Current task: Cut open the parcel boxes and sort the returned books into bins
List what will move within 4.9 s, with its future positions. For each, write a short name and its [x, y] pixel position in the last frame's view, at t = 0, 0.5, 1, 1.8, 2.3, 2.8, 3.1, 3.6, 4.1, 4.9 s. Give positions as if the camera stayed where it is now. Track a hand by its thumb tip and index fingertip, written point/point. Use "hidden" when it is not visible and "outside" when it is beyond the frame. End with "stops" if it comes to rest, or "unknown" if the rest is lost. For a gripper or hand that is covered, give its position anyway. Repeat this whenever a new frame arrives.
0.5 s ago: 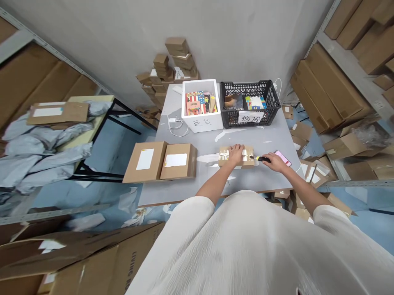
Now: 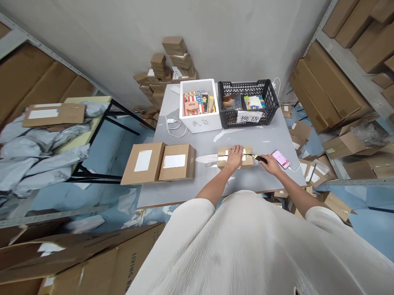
black and yellow utility knife: [261, 159] [267, 158] [265, 162] [265, 169] stops
left hand: [242, 156]/[244, 146] [240, 159]/[242, 152] [232, 165]/[232, 158] [224, 161]/[217, 148] [226, 160]/[218, 148] [224, 162]/[224, 153] [224, 164]/[228, 163] [227, 172]/[230, 162] [225, 172]/[221, 156] [227, 172]/[223, 149]
right hand: [260, 161]/[259, 157] [267, 161]/[267, 160] [264, 165]/[266, 163] [253, 154]/[252, 150] [251, 150]/[253, 147] [247, 147]/[246, 143] [245, 151]/[245, 144] [241, 157]/[242, 145] [244, 156]/[243, 145] [260, 156]/[257, 154]

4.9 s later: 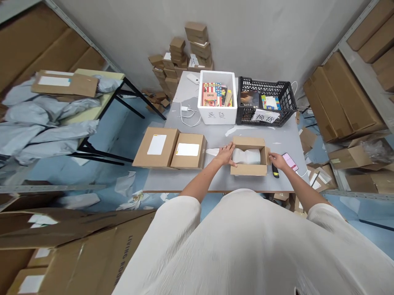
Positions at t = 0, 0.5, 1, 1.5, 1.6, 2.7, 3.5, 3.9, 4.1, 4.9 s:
small cardboard box with narrow label: [249, 157] [250, 156] [250, 157] [249, 158] [249, 158] [247, 156] [244, 157] [246, 156] [246, 155] [252, 148]
white foam wrapping sleeve: [247, 156] [237, 153] [237, 154] [238, 156] [237, 155] [288, 127] [272, 151] [282, 150] stops
small teal and white book: hidden hidden hidden hidden hidden [278, 127] [267, 153] [271, 153] stops
left hand: [237, 167]/[236, 144] [239, 167]/[237, 145] [238, 169]/[236, 145] [239, 169]/[236, 144] [239, 169]/[236, 144] [236, 168]/[235, 143] [234, 168]/[235, 145] [236, 167]/[234, 148] [237, 166]/[233, 149] [241, 167]/[244, 150]
right hand: [271, 156]/[267, 154] [247, 159]/[242, 159] [243, 163]/[239, 163] [245, 164]/[244, 165] [244, 164]/[244, 165] [286, 131]/[287, 129] [270, 154]/[272, 153] [267, 153]/[265, 151] [263, 157]/[262, 154] [265, 152]/[264, 150]

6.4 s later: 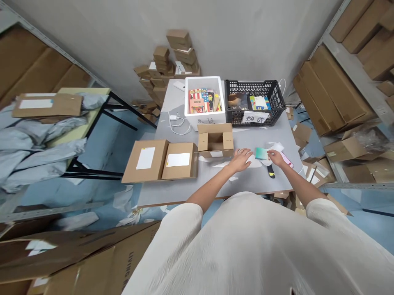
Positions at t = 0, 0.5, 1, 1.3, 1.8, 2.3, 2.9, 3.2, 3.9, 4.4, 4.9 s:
white foam wrapping sleeve: [275, 151] [274, 151] [268, 150] [265, 149] [256, 137] [242, 144] [221, 137] [220, 143] [216, 141] stops
left hand: [249, 162]/[254, 154] [255, 168]/[257, 161] [253, 171]/[254, 164] [257, 163]/[259, 157] [255, 152]/[256, 147] [239, 142]/[238, 144] [211, 142]/[215, 139] [213, 146]/[217, 143] [231, 142]/[238, 136] [253, 159]/[257, 154] [257, 164]/[259, 156]
right hand: [269, 155]/[268, 153] [271, 158]/[271, 153] [269, 160]/[267, 156] [266, 155]/[264, 154] [257, 150]/[252, 148] [249, 149]/[247, 144] [221, 141]/[220, 137] [224, 144]/[220, 140] [245, 142]/[241, 140] [268, 158]/[264, 156] [264, 159]/[263, 156]

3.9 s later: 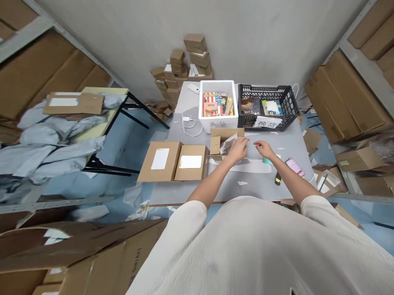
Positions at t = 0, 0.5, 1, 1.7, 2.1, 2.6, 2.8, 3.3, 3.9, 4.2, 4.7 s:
small teal and white book: [271, 160] [272, 158] [270, 158] [264, 157] [262, 163] [261, 168] [262, 165] [255, 168] [260, 165] stops
left hand: [244, 146]/[251, 140] [264, 164]/[268, 159] [267, 169]/[269, 161] [264, 166]/[262, 160] [259, 162]/[257, 160] [256, 170]/[254, 166] [262, 168]/[259, 169] [257, 164]/[253, 165] [263, 164]/[261, 167] [261, 163]/[258, 165] [262, 163]/[260, 163]
right hand: [257, 146]/[252, 145] [278, 163]/[275, 161] [274, 164]/[273, 161] [267, 162]/[265, 158] [268, 163]/[267, 159] [263, 168]/[265, 169] [261, 170]/[261, 168] [261, 171]/[261, 169] [261, 171]/[261, 166] [263, 171]/[259, 167] [268, 168]/[267, 166]

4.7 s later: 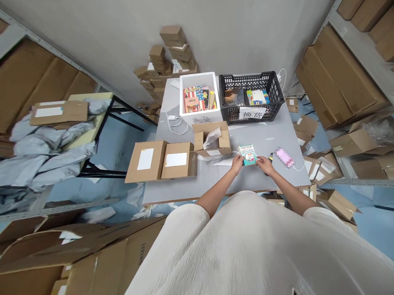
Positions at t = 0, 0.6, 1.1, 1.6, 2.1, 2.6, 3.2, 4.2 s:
small cardboard box with narrow label: [212, 139] [212, 139] [212, 139] [212, 139] [212, 141] [215, 140] [224, 138] [236, 161]
small teal and white book: [248, 155] [246, 128] [232, 113] [210, 103] stops
left hand: [247, 156]/[245, 156] [245, 132]/[241, 130] [228, 117]/[226, 115] [199, 124]/[196, 119] [201, 142]/[197, 142] [203, 146]/[196, 142] [208, 148]/[203, 140] [220, 175]/[217, 166]
right hand: [254, 161]/[254, 158] [250, 132]/[252, 131] [235, 117]/[237, 117] [220, 125]/[221, 122] [228, 135]/[229, 137] [228, 140]/[229, 141] [236, 146]/[237, 138] [253, 170]/[253, 159]

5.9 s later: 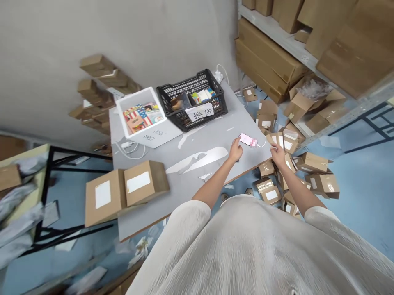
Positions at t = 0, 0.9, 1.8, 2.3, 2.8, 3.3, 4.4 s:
small cardboard box with two white labels: [145, 182] [145, 181] [162, 175] [187, 156] [201, 159] [203, 153] [208, 166]
left hand: [239, 147]/[242, 137] [160, 179]/[158, 170] [157, 198]/[149, 191] [176, 175]/[166, 164] [184, 166]/[173, 160] [178, 156]/[173, 156] [189, 174]/[184, 169]
right hand: [270, 148]/[269, 144] [186, 161]/[185, 158] [160, 165]/[162, 159] [196, 155]/[201, 151] [209, 153]/[212, 148] [211, 142]/[214, 141] [212, 160]/[216, 154]

